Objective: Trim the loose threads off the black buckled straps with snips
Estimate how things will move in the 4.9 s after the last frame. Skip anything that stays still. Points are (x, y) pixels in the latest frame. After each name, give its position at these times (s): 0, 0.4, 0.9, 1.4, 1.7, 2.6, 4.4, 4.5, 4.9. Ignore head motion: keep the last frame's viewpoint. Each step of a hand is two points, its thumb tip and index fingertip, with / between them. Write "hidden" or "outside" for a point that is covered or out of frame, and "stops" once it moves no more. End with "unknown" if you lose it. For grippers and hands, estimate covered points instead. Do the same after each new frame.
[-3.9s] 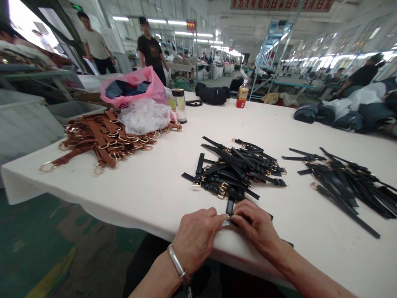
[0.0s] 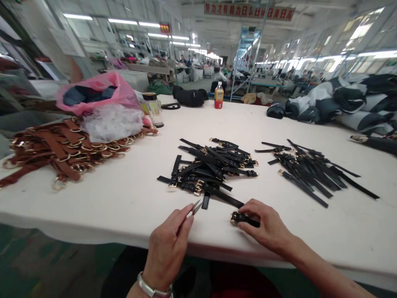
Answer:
metal thread snips: (193, 211) (217, 221) (234, 222) (233, 221) (233, 222) (235, 222) hidden hidden hidden
black strap with gold buckle: (252, 222) (255, 218) (255, 217) (257, 219) (257, 219) (261, 222) (254, 219) stops
left hand: (192, 218)/(195, 206) (215, 227)/(219, 216) (229, 227)/(236, 218) (231, 224)/(235, 216) (231, 224)/(235, 224) (230, 225)/(237, 221) unknown
right hand: (242, 223)/(238, 218) (242, 215)/(235, 212) (243, 212)/(243, 217) (239, 213)/(242, 218) (237, 212)/(242, 218) (265, 230)/(260, 222) (242, 215)/(243, 219) stops

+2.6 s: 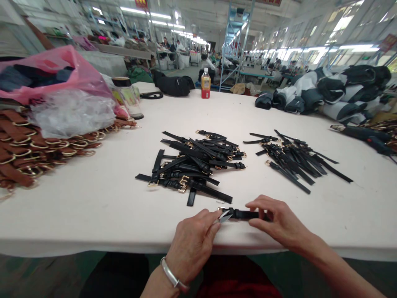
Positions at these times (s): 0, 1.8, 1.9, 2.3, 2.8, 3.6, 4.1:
metal thread snips: (221, 218) hidden hidden hidden hidden (228, 218) (219, 210)
right hand: (252, 223)/(247, 215) (229, 210)/(230, 213) (230, 209)/(230, 213) (228, 210)/(230, 213) (230, 210)/(232, 215) (231, 209)/(235, 215) (241, 201)/(245, 212)

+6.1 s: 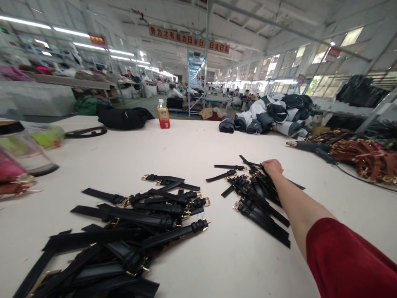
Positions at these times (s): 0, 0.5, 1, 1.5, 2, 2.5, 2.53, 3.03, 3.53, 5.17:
black strap with gold buckle: (265, 171) (267, 170) (234, 265) outside outside outside outside outside outside outside
right hand: (264, 163)/(267, 163) (265, 154)/(265, 157) (227, 243)/(229, 251) outside outside outside outside outside outside outside

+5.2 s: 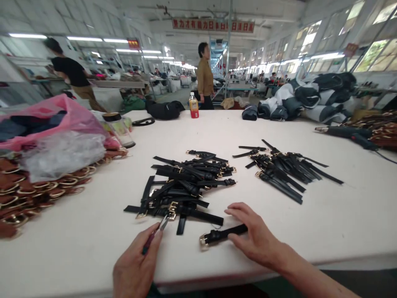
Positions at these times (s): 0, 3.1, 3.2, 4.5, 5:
metal thread snips: (157, 232) hidden (168, 242) hidden hidden
right hand: (234, 239)/(224, 216) (220, 212)/(213, 204) (213, 226)/(208, 214) unknown

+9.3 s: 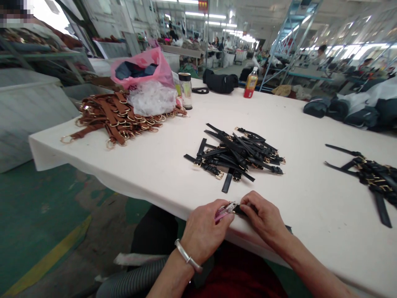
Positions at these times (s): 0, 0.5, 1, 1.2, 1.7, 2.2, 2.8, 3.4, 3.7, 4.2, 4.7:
metal thread snips: (225, 213) (231, 216) (231, 216) (231, 215) (231, 215) (231, 216) (231, 218) (216, 214) (217, 214) (221, 219) (219, 215)
left hand: (232, 215)/(234, 211) (228, 220)/(234, 211) (230, 218)/(232, 221) (229, 217)/(233, 220) (230, 219)/(234, 216) (230, 217)/(232, 217) (229, 220)/(232, 221) (218, 217)/(224, 211) (220, 217)/(225, 209) (223, 222)/(230, 213) (223, 219)/(226, 209)
right hand: (243, 205)/(243, 211) (241, 205)/(240, 211) (240, 209)/(241, 216) (241, 209)/(242, 216) (239, 207)/(239, 212) (239, 206)/(240, 212) (240, 206)/(241, 213) (289, 255)/(285, 259) (262, 225)/(253, 211) (257, 224)/(253, 224) (262, 212)/(256, 214)

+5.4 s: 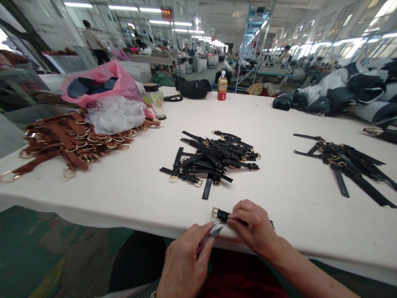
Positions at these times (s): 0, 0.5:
metal thread snips: (212, 233) (224, 226)
left hand: (211, 238)/(216, 227) (219, 232)/(226, 227)

